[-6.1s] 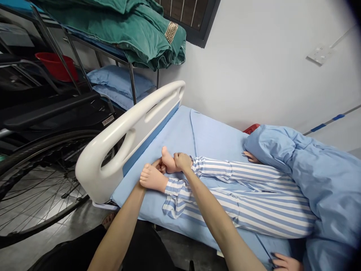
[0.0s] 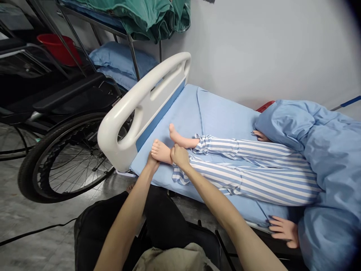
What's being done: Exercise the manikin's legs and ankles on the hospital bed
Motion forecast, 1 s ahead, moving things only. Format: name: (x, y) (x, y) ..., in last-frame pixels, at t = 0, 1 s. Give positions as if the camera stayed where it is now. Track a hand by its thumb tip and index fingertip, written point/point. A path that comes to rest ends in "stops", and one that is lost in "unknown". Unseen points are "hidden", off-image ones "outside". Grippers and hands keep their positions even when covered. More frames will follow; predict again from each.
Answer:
left hand: (168, 140)/(168, 143) (158, 155)/(155, 164)

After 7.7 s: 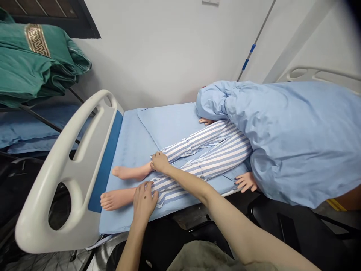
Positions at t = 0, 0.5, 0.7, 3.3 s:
left hand: (153, 190)/(152, 183) (157, 192)/(154, 181) (157, 191)/(153, 181) outside
right hand: (152, 162)/(154, 158) (140, 170)/(139, 168) (143, 171)/(143, 168) (182, 166)/(185, 167)

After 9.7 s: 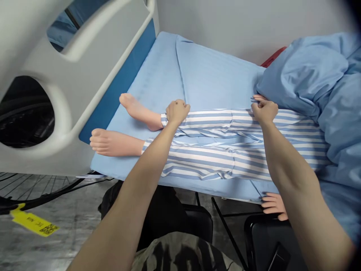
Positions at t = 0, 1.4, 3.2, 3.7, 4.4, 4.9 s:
left hand: (185, 106)/(183, 110) (198, 99)/(193, 106) (238, 106)/(234, 107) (188, 119)/(182, 125) (171, 133)/(164, 140) (180, 139)/(177, 145)
right hand: (258, 104)/(260, 109) (230, 90)/(229, 100) unknown

